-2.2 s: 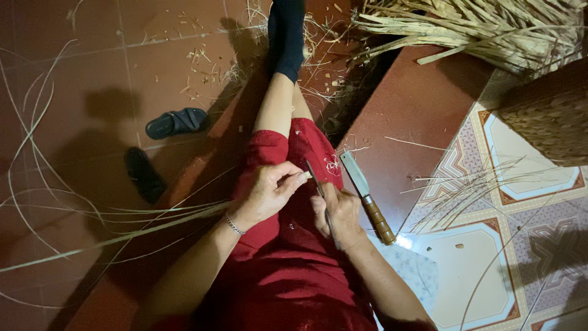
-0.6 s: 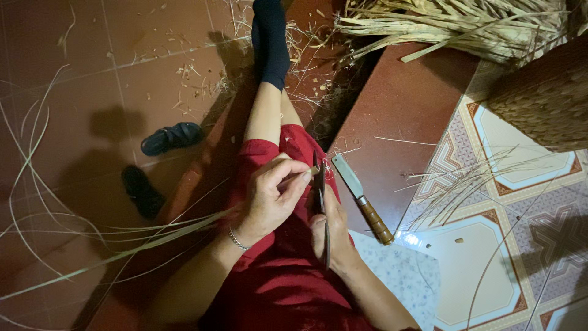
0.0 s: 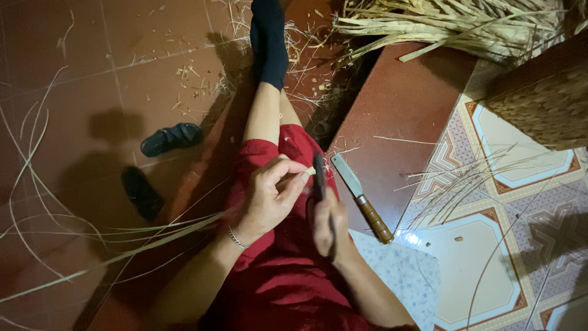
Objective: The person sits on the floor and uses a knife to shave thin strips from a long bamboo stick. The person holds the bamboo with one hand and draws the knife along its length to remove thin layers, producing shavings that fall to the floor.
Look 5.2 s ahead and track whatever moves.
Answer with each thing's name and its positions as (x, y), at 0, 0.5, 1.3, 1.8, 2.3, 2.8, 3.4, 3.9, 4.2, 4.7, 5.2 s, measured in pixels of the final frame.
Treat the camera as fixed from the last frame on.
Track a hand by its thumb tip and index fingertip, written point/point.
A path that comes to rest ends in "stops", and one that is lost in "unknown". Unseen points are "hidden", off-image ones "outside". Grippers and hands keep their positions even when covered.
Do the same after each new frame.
long thin bamboo strip: (156, 245) (147, 229) (155, 254) (180, 151) (120, 232) (122, 217) (113, 219) (108, 217) (109, 220) (119, 222) (124, 243)
black metal scissors: (322, 193) (400, 170) (398, 175) stops
broad knife with wooden handle: (361, 199) (361, 199) (361, 199) (361, 199) (361, 199) (361, 199) (361, 199) (361, 199) (361, 199) (360, 192) (340, 173)
left hand: (305, 174)/(304, 171) (275, 180)/(273, 180) (279, 234)/(277, 237) (217, 132)/(219, 120) (220, 206)/(209, 186) (206, 175)/(199, 177) (209, 168)/(198, 159) (194, 167)/(188, 162) (193, 175)/(183, 165) (191, 181)/(185, 174) (246, 172)/(251, 169)
right hand: (326, 198)/(311, 188) (386, 167)/(405, 151) (340, 193)/(342, 192) (286, 101)/(292, 70) (300, 61)/(311, 38) (337, 157)/(340, 156) (280, 82)/(292, 49) (279, 40)/(283, 43) (329, 58)/(345, 59) (354, 205)/(373, 188) (357, 170)/(338, 147)

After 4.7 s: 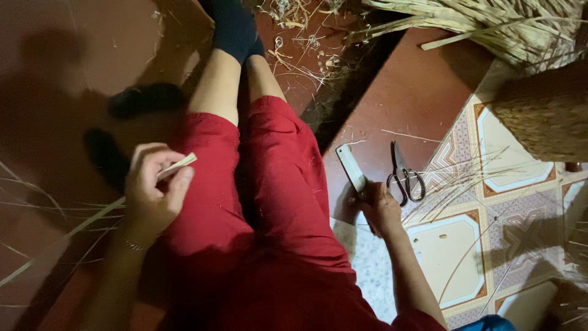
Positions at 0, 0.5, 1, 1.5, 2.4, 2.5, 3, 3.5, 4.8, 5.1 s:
long thin bamboo strip: (99, 215) (108, 241) (108, 233) (107, 235) (114, 235) (114, 238) (114, 233) (114, 237) (148, 276) (145, 265)
broad knife with wooden handle: (361, 187) (366, 189) (336, 223) (337, 256) (339, 258) (338, 258) (337, 261) (334, 268) (347, 261) (350, 268)
left hand: (185, 167)/(179, 159) (251, 163)/(257, 159) (296, 183)/(295, 182) (301, 200)/(298, 196) (304, 208)/(297, 207) (306, 211)/(297, 210) (304, 212)/(296, 213) (306, 216)/(295, 218) (309, 218)/(304, 220) (310, 224)/(304, 223)
right hand: (349, 195)/(371, 181) (374, 174)/(353, 143) (347, 193)/(314, 180) (349, 214)/(308, 195) (350, 222)/(312, 203) (350, 222)/(313, 206) (350, 224)/(312, 208) (348, 232)/(315, 212) (361, 228)/(314, 205) (361, 232)/(314, 210)

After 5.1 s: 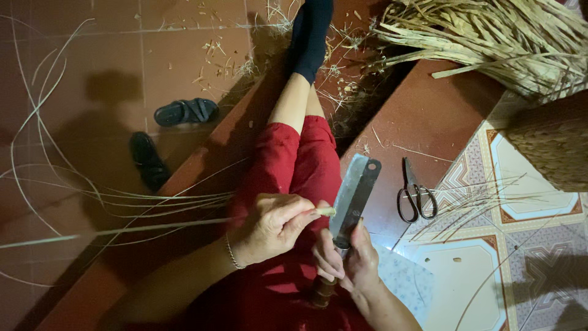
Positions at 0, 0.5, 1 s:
right hand: (364, 226)/(322, 205) (360, 218)/(320, 208) (366, 215)/(329, 202)

